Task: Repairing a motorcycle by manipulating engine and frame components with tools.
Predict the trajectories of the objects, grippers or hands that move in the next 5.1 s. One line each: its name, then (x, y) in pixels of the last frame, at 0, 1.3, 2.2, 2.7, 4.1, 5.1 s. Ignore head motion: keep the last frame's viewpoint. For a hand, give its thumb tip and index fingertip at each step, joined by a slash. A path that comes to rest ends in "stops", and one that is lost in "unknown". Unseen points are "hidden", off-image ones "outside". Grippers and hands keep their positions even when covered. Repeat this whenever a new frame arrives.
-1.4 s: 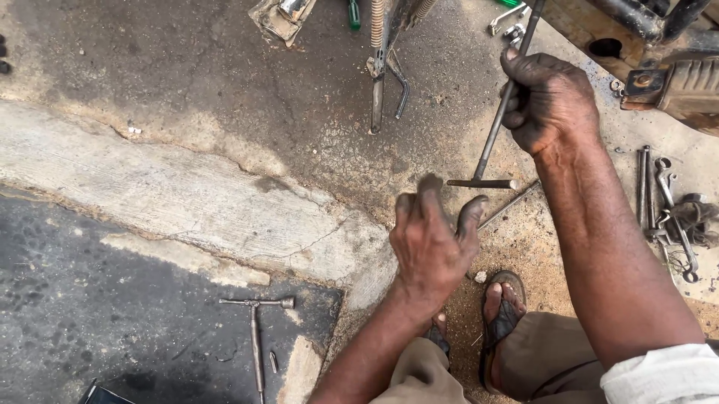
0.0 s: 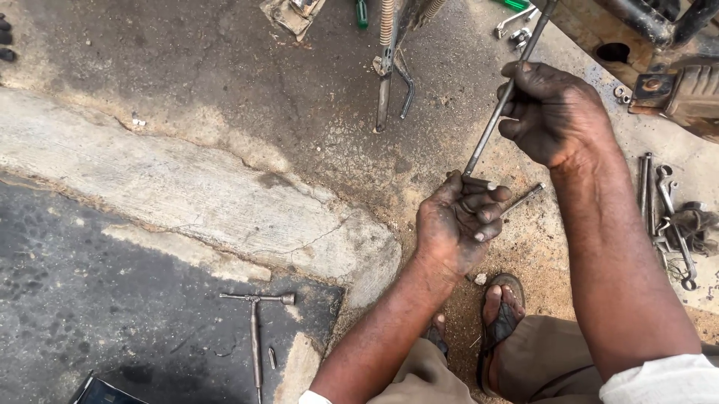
T-handle socket wrench: (495, 117) (442, 209) (454, 205) stops
black-handled scissors: hidden hidden (683, 229) (683, 229) (705, 252) (636, 278)
left hand: (451, 169)/(481, 185) (422, 235)/(424, 237) (482, 235)/(484, 216) (467, 258)/(472, 250) (549, 276)/(551, 264) (595, 271)/(601, 268)
right hand: (519, 62)/(512, 68) outside/(564, 1) (531, 232)/(526, 224) (650, 326)/(642, 320) (649, 269)/(653, 260) (702, 216)/(709, 207)

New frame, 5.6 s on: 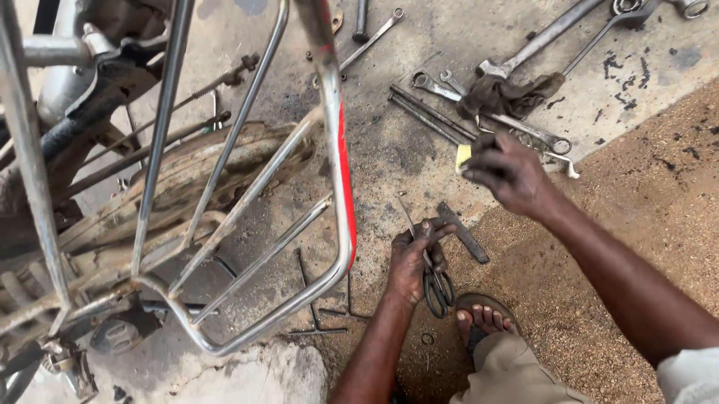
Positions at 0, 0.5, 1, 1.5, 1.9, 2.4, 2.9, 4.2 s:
black-handled scissors: (427, 258) (423, 274) (419, 269) (462, 262) (455, 274) (455, 272) (458, 271) (454, 264)
small yellow sandpaper piece: (463, 158) (451, 228) (422, 210) (412, 219) (417, 223) (424, 224) (422, 217) (439, 224)
left hand: (435, 226)/(444, 224) (442, 235)/(444, 233) (419, 221)/(420, 215) (400, 222)/(401, 217) (405, 222)/(404, 220) (407, 226)/(416, 220) (425, 224)/(427, 220) (441, 229)/(445, 228)
right hand: (467, 171)/(466, 164) (462, 249)/(458, 235) (444, 288)/(441, 254) (482, 280)/(474, 258) (484, 293)/(468, 273) (477, 289)/(466, 272) (471, 286)/(469, 254) (458, 284)/(458, 257)

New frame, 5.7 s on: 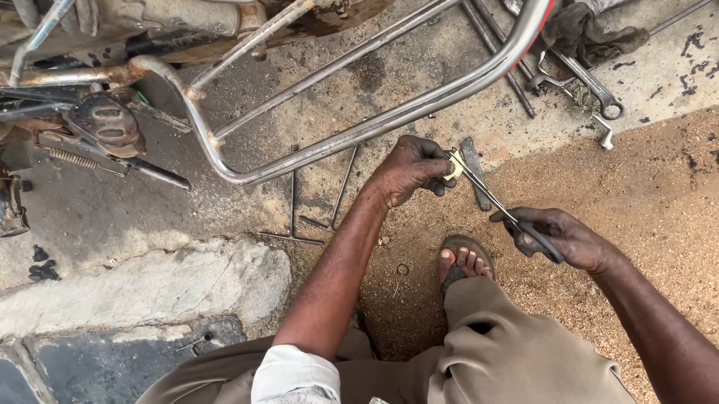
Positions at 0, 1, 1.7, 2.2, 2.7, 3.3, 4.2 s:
black-handled scissors: (502, 209) (497, 201) (497, 200) (499, 201) (502, 203) (488, 205) (483, 191)
small yellow sandpaper piece: (454, 166) (465, 162) (468, 163) (471, 163) (465, 147) (462, 142) (469, 159)
left hand: (451, 166)/(450, 166) (462, 165)/(466, 174) (466, 168)/(468, 175) (469, 170)/(470, 175) (462, 157)/(463, 150) (459, 153)/(461, 148) (469, 166)/(472, 166)
right hand: (525, 245)/(498, 220) (509, 233)/(494, 208) (508, 231)/(492, 209) (501, 233)/(492, 211) (513, 235)/(491, 209) (485, 235)/(474, 208) (474, 216)/(468, 199)

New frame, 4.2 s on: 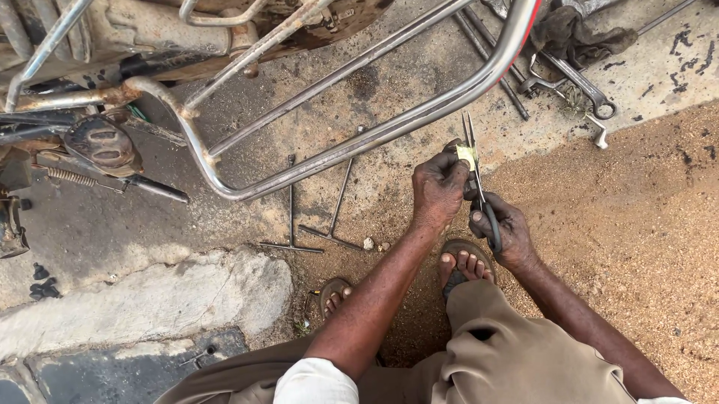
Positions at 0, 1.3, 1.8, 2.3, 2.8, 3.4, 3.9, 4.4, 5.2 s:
black-handled scissors: (480, 189) (466, 199) (467, 200) (509, 191) (499, 182) (503, 207) stops
small yellow sandpaper piece: (465, 157) (455, 169) (453, 167) (473, 118) hidden hidden hidden hidden hidden
tiny yellow sandpaper strip: hidden hidden hidden hidden hidden hidden (315, 214) (218, 236) (204, 206)
left hand: (465, 164)/(469, 164) (455, 176)/(459, 176) (452, 175)/(457, 174) (475, 122)/(475, 121) (505, 103)/(504, 85) (359, 213)/(364, 198) (307, 225)/(314, 214) (220, 239)/(225, 233) (205, 208)/(212, 206)
right hand: (473, 214)/(466, 197) (453, 216)/(462, 196) (455, 213)/(464, 193) (509, 214)/(518, 201) (484, 170)/(481, 161) (446, 150)/(446, 155) (318, 205)/(328, 204) (221, 245)/(219, 234) (202, 215)/(202, 209)

